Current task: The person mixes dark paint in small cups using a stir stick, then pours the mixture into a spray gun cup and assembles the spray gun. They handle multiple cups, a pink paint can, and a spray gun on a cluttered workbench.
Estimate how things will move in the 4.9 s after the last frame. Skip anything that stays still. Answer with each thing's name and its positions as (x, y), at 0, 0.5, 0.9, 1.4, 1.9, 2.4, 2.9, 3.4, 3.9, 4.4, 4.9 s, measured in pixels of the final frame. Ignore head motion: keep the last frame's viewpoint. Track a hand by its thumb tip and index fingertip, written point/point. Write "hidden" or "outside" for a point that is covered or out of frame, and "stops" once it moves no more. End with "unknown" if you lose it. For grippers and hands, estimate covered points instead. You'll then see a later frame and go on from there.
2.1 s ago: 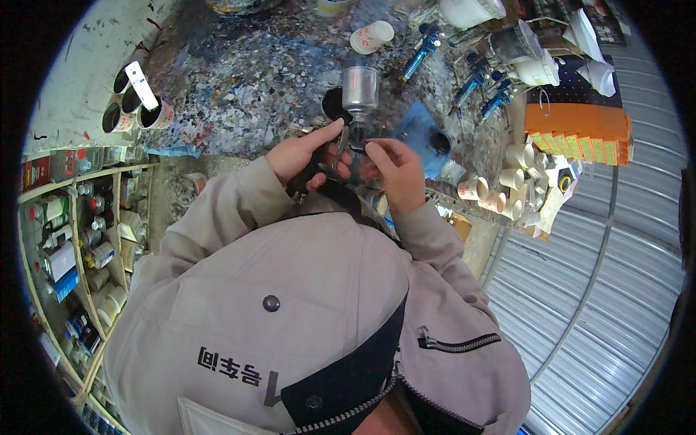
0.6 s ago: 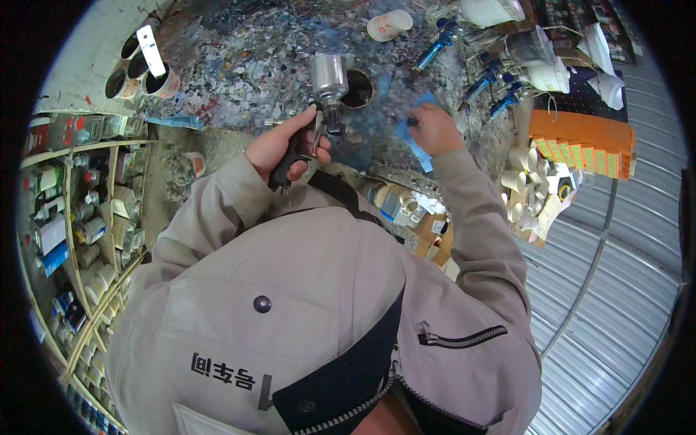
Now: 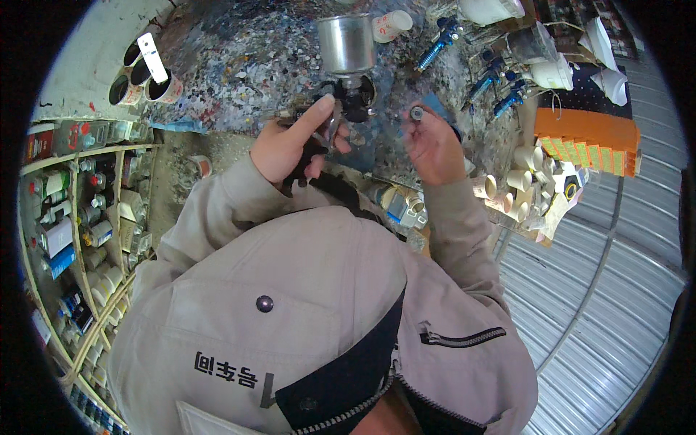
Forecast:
spray gun with silver cup: (340, 102) (369, 106) (371, 114) (361, 116) (366, 117) (372, 125) (377, 129) (414, 143) (443, 162) (438, 179) (438, 185)
small round spray gun air cap: (416, 113) (400, 122) (399, 127) (391, 140) (387, 141) (389, 152) (400, 153) (439, 169) (465, 189) (458, 203) (462, 209)
left hand: (322, 98)/(340, 133) (356, 103)/(365, 133) (358, 109)/(364, 140) (336, 105)/(357, 153) (342, 108)/(358, 153) (348, 114)/(359, 160) (357, 116)/(365, 164) (396, 131)/(402, 175) (430, 155)/(430, 192) (423, 178)/(430, 209) (424, 183)/(432, 212)
right hand: (420, 115)/(412, 102) (406, 134)/(403, 110) (394, 138)/(397, 115) (391, 146)/(394, 129) (389, 137)/(389, 136) (388, 145)/(392, 159) (395, 163)/(398, 155) (438, 172)/(434, 171) (469, 189)/(464, 189) (460, 201)/(455, 206) (462, 209)/(455, 207)

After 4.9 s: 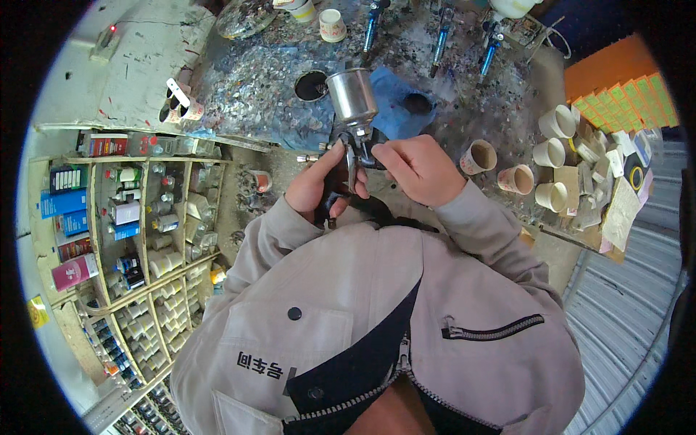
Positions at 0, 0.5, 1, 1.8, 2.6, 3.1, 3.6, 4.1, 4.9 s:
spray gun with silver cup: (358, 142) (353, 135) (284, 94) (241, 89) (290, 87) (372, 78) (491, 112) (505, 88) (521, 105)
small round spray gun air cap: (380, 160) (375, 156) (300, 106) (207, 108) (232, 95) (362, 102) (493, 142) hidden hidden
left hand: (333, 141)/(362, 175) (328, 133)/(354, 170) (261, 95)/(291, 124) (234, 76)/(246, 98) (279, 73)/(309, 102) (358, 53)/(350, 114) (485, 94)/(464, 127) (503, 97)/(496, 100) (510, 115)/(513, 88)
right hand: (374, 158)/(389, 167) (371, 152)/(383, 159) (300, 121)/(304, 109) (216, 117)/(199, 94) (234, 110)/(228, 79) (362, 133)/(405, 97) (470, 239)/(477, 233) (450, 259)/(461, 251) (494, 276)/(503, 271)

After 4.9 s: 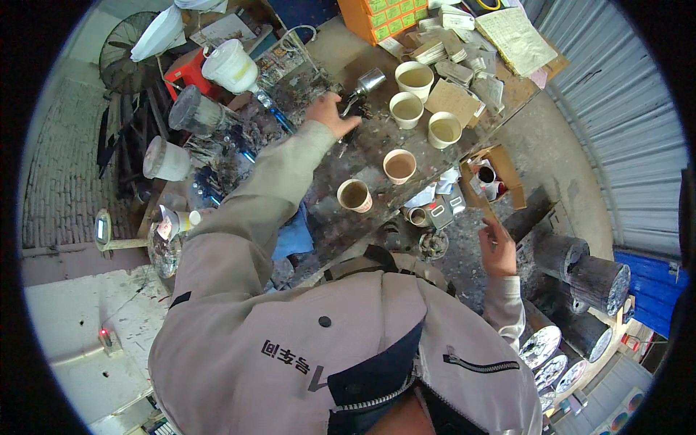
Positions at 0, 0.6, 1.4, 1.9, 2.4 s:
spray gun with silver cup: (352, 101) (353, 99) (257, 90) (306, 64) (302, 46)
left hand: (354, 119)/(334, 99) (351, 118)/(341, 113) (231, 98)/(269, 125) (322, 66)/(321, 66) (322, 52)/(304, 50)
right hand: (481, 234)/(485, 220) (457, 238)/(457, 227) (451, 226)/(451, 211) (451, 233)/(453, 220) (466, 261)/(470, 249)

